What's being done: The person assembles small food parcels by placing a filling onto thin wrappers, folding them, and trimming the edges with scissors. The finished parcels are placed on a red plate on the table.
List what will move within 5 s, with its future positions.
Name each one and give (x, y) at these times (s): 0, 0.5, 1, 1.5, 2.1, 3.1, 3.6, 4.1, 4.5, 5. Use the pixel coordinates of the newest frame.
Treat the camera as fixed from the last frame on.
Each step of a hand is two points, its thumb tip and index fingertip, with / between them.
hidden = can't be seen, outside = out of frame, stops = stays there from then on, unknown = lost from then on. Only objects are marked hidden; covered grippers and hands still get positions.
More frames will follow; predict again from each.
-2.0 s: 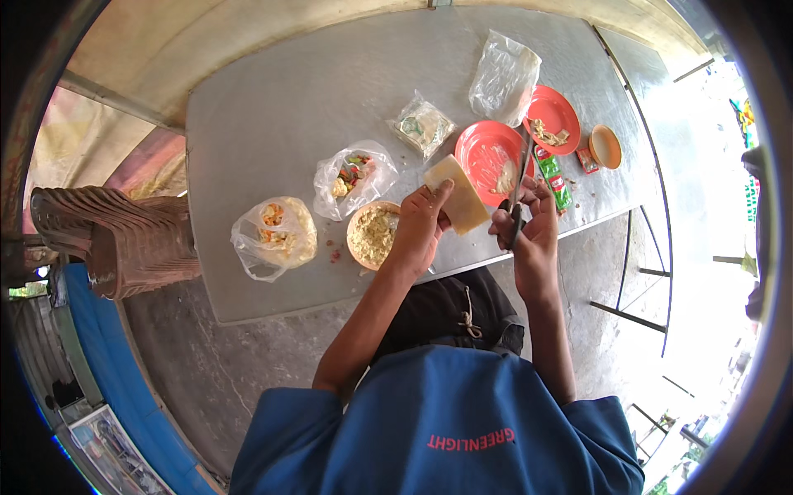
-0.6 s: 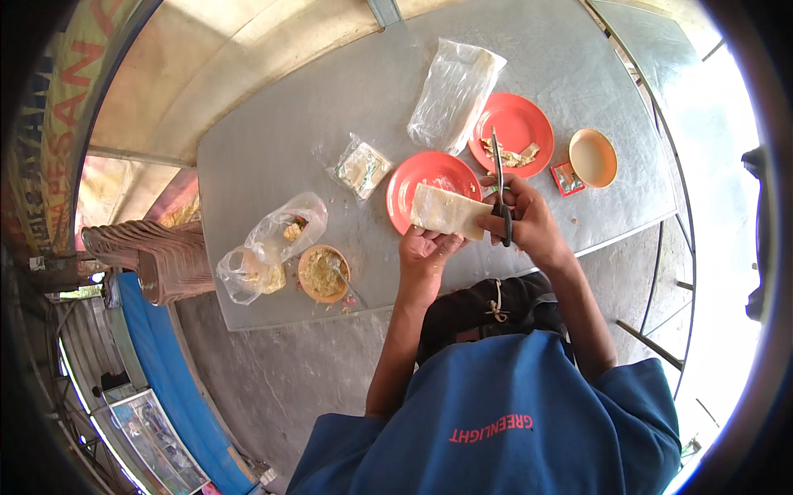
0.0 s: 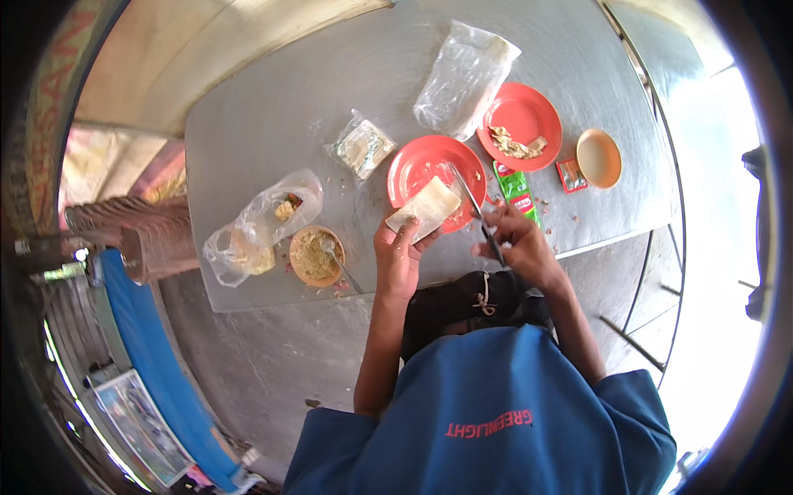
black-handled scissors: (480, 217) (419, 197) (360, 256) (345, 246) (316, 248) (384, 227) (427, 227) (483, 208) (535, 183) (505, 223)
thin pale pastry wrapper: (424, 208) (372, 228) (328, 277) (306, 252) (303, 247) (342, 250) (398, 241) (458, 243) (478, 200) (447, 178)
left hand: (413, 217)/(415, 203) (359, 234)/(365, 213) (306, 260)/(324, 230) (298, 270)/(335, 228) (310, 247)/(329, 220) (342, 257)/(355, 234) (401, 251)/(397, 226) (460, 249)/(451, 221) (468, 205)/(468, 192) (437, 173)/(446, 161)
right hand: (474, 252)/(478, 218) (401, 227)/(404, 193) (324, 301)/(347, 236) (329, 272)/(346, 226) (337, 264)/(319, 216) (358, 266)/(380, 211) (411, 253)/(434, 191) (468, 243)/(479, 183) (499, 205)/(519, 184) (508, 268)/(509, 243)

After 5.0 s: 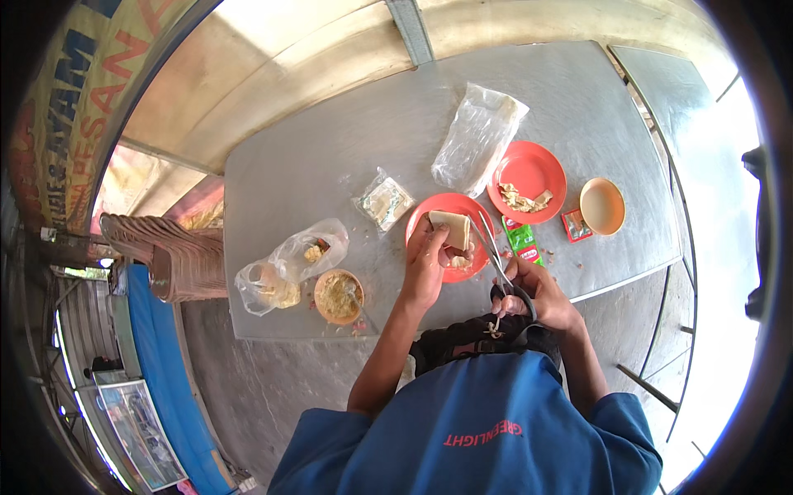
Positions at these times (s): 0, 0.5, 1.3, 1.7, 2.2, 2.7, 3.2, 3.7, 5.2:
black-handled scissors: (499, 269) (508, 282) (511, 283) (518, 286) (514, 286) (518, 283) (522, 300) (504, 302) (491, 302)
thin pale pastry wrapper: (451, 230) (472, 247) (475, 242) (481, 247) (482, 255) (488, 260) (426, 293) (399, 288) (397, 283)
left hand: (442, 226)/(451, 215) (465, 242)/(474, 235) (470, 239)/(477, 235) (476, 247)/(485, 235) (479, 256)/(489, 242) (485, 263)/(495, 250) (412, 293)/(424, 286) (385, 297)/(395, 286) (390, 280)/(398, 275)
right hand: (500, 307)/(504, 286) (521, 314)/(512, 299) (518, 316)/(520, 301) (524, 319)/(519, 305) (520, 318)/(516, 302) (520, 314)/(522, 299) (526, 318)/(532, 293) (518, 317)/(517, 302) (427, 276)/(423, 280)

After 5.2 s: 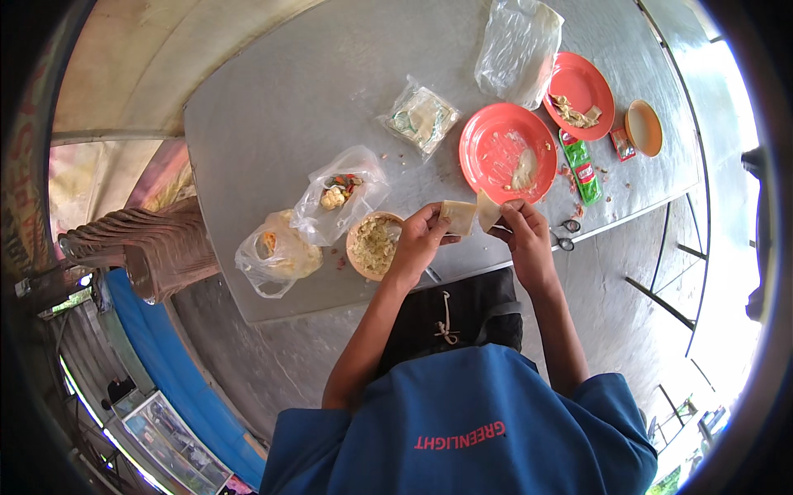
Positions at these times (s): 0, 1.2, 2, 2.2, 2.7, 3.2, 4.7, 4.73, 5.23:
thin pale pastry wrapper: (457, 218) (425, 275) (347, 253) (349, 244) (350, 239) (354, 243) (350, 248) (350, 249) (358, 260)
thin pale pastry wrapper: (488, 212) (482, 163) stops
metal spoon: (399, 238) (399, 238) (407, 248) (396, 252) (394, 248) (395, 250) (389, 256) stops
left hand: (450, 217)/(455, 208) (421, 284)/(415, 277) (343, 259)/(345, 246) (345, 251)/(348, 238) (349, 245)/(353, 232) (353, 249)/(354, 237) (351, 259)/(345, 248) (352, 259)/(345, 248) (361, 267)/(352, 258)
right hand: (507, 206)/(499, 211) (442, 248)/(441, 235) (430, 246)/(436, 246) (417, 251)/(424, 250) (413, 250)/(419, 251) (411, 253)/(417, 251) (407, 256)/(411, 253) stops

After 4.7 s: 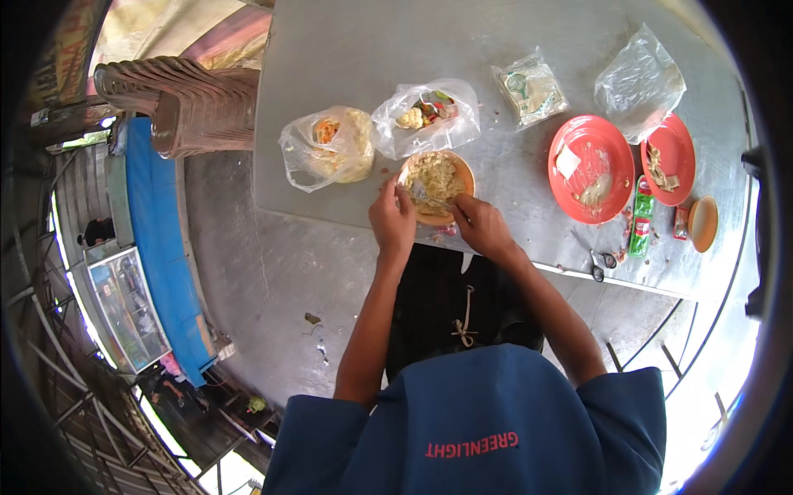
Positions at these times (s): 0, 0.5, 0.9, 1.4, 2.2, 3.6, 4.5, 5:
thin pale pastry wrapper: (403, 176) (406, 190) (412, 195) (421, 194) (395, 185) (404, 195) (397, 184) (404, 178)
metal spoon: (436, 200) (435, 201) (444, 205) (461, 202) (455, 203) (466, 224) (448, 199) (437, 200)
left hand: (400, 186)/(398, 173) (406, 198)/(401, 185) (412, 210)/(402, 191) (417, 200)/(427, 194) (389, 191)/(400, 179) (398, 193)/(411, 187) (384, 183)/(394, 177) (397, 187)/(402, 174)
right hand: (454, 211)/(457, 208) (458, 208)/(455, 207) (470, 212)/(463, 212) (490, 215)/(484, 206) (485, 217)/(482, 206) (410, 206)/(411, 192) (463, 215)/(464, 207) (453, 214)/(454, 208)

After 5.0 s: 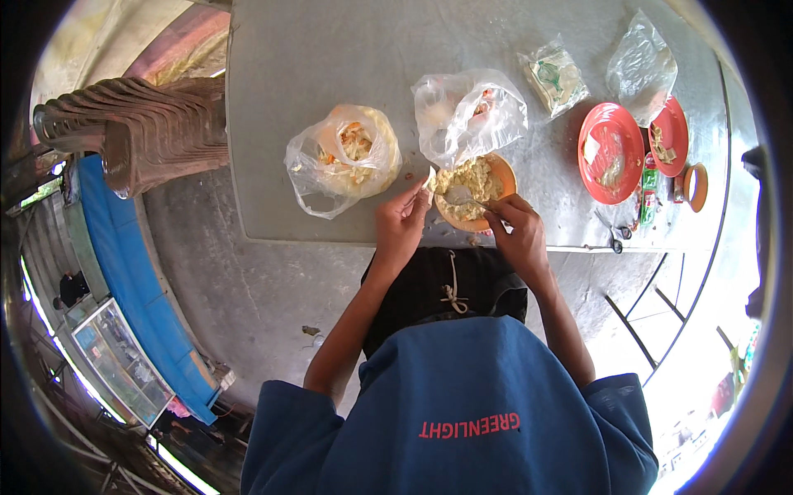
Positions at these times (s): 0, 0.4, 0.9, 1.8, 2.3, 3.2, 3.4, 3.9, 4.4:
thin pale pastry wrapper: (430, 182) (427, 185) (437, 186) (487, 190) (469, 191) (459, 189) (458, 190) (461, 198) (445, 189)
metal spoon: (477, 204) (474, 202) (481, 209) (580, 242) (553, 256) (536, 223) (535, 229) (553, 266) (553, 266)
left hand: (425, 193)/(425, 177) (423, 193)/(422, 183) (435, 195)/(433, 187) (471, 202)/(479, 186) (452, 203)/(465, 189) (444, 201)/(450, 187) (441, 203)/(452, 188) (438, 203)/(449, 192) (428, 194)/(436, 181)
right hand: (491, 215)/(490, 207) (487, 216)/(486, 208) (488, 221)/(486, 212) (568, 224)/(565, 215) (557, 220)/(546, 214) (536, 198)/(532, 189) (531, 195)/(524, 179) (494, 206)/(486, 195) (495, 184)/(497, 175)

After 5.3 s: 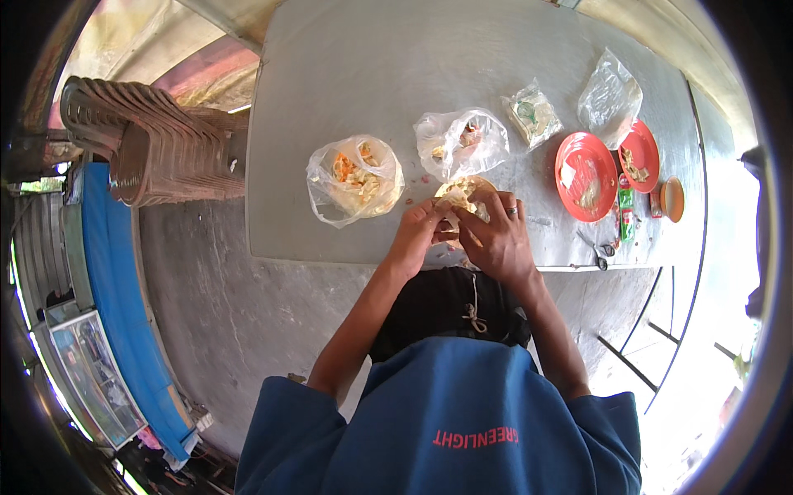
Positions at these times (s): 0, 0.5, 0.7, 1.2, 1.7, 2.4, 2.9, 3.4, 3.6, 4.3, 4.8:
thin pale pastry wrapper: (456, 203) (461, 218) (473, 217) (488, 215) (517, 225) (478, 203) (454, 193) (448, 193) (450, 193) (462, 175) (462, 182)
left hand: (443, 200)/(456, 200) (446, 210)/(459, 213) (457, 211)/(471, 216) (472, 208)/(485, 209) (501, 219)/(508, 215) (482, 224)/(477, 197) (438, 200)/(441, 178) (430, 197)/(441, 180) (433, 195)/(445, 181) (442, 175)/(451, 163) (448, 189)/(458, 171)
right hand: (467, 229)/(461, 211) (480, 233)/(476, 214) (485, 243)/(480, 221) (516, 240)/(516, 223) (543, 237)/(543, 227) (494, 205)/(493, 196) (463, 202)/(468, 194) (455, 201)/(469, 172) (460, 202)/(476, 167) (463, 206)/(481, 170) (463, 212)/(471, 182)

